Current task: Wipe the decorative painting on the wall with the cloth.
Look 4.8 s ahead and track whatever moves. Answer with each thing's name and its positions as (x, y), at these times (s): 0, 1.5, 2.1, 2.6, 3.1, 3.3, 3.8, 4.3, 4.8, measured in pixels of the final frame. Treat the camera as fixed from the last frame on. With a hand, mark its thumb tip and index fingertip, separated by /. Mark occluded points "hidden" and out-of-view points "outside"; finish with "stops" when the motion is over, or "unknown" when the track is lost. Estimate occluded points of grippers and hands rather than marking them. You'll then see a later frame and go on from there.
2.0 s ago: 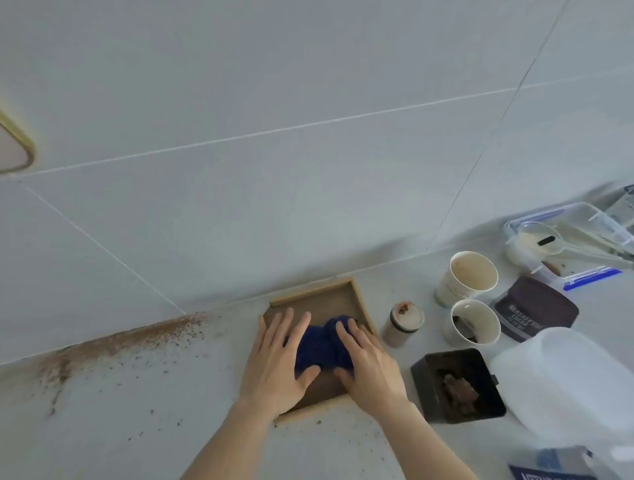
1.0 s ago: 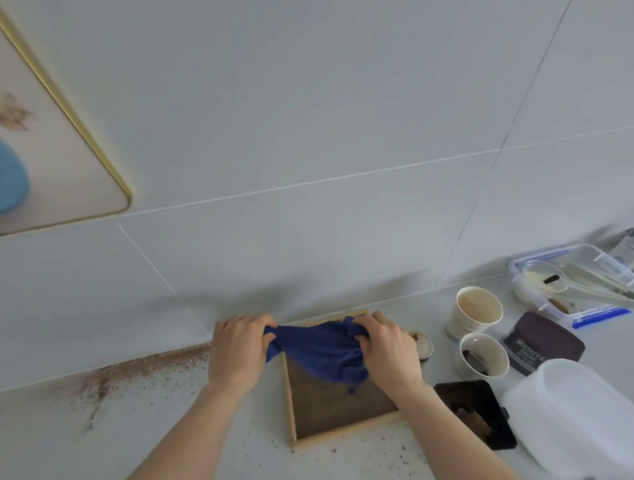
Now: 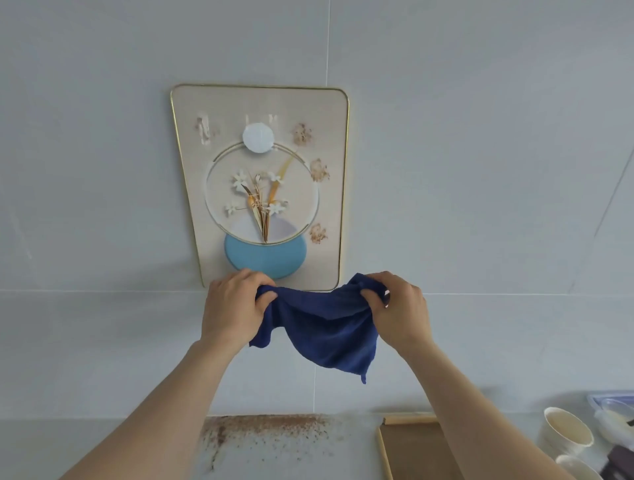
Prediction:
blue cloth: (325, 327) (319, 254) (317, 220) (325, 314) (335, 172) (308, 167) (334, 158) (328, 187) (332, 221)
left hand: (269, 289)/(271, 290) (291, 223)/(288, 193) (290, 222)/(288, 192) (291, 222)/(287, 193) (293, 193)/(285, 157) stops
right hand: (371, 292)/(360, 286) (314, 267)/(302, 254) (335, 233)/(321, 224) (345, 331)/(327, 322) (341, 177)/(346, 148) (316, 187)/(309, 164) (345, 160)/(340, 156) (345, 191)/(335, 184) (353, 240)/(335, 233)

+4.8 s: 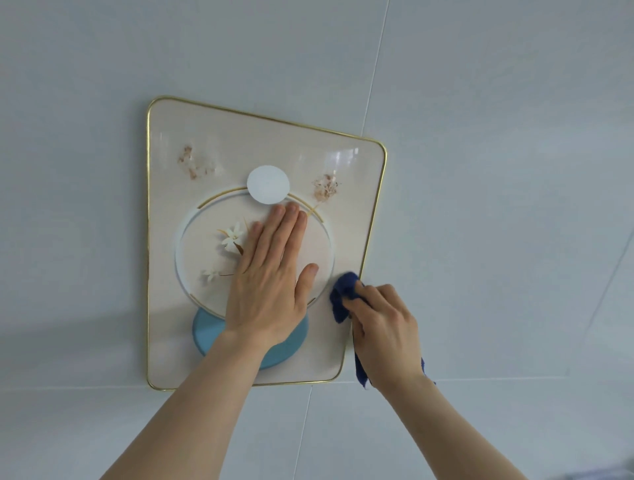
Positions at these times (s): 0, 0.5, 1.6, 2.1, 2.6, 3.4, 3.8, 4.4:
blue cloth: (347, 297) (362, 192) (356, 189) (342, 266) (265, 195) (223, 188) (192, 187) (212, 195)
left hand: (308, 260)/(295, 213) (302, 238)/(284, 180) (299, 242)/(276, 181) (299, 241)/(275, 178) (209, 222)/(132, 146) (213, 241)/(141, 153) stops
right hand: (369, 322)/(349, 313) (370, 194)/(361, 171) (367, 186)/(363, 175) (361, 274)/(345, 266) (274, 190)/(261, 173) (240, 179)/(223, 167) (210, 180)/(188, 167) (234, 184)/(208, 168)

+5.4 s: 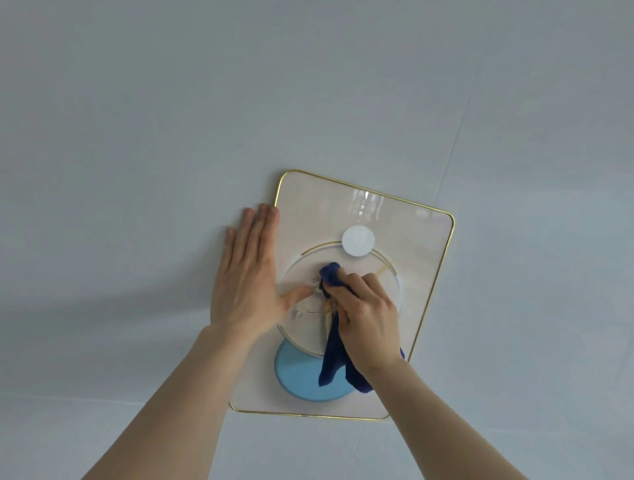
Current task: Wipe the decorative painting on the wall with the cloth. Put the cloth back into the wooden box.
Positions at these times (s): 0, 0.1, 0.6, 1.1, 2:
blue cloth: (334, 317) (340, 364) outside outside outside
left hand: (311, 288)/(267, 209) (311, 288)/(266, 213) outside/(388, 475) outside outside
right hand: (338, 310)/(332, 292) (335, 330)/(325, 314) (407, 435)/(406, 430) outside outside

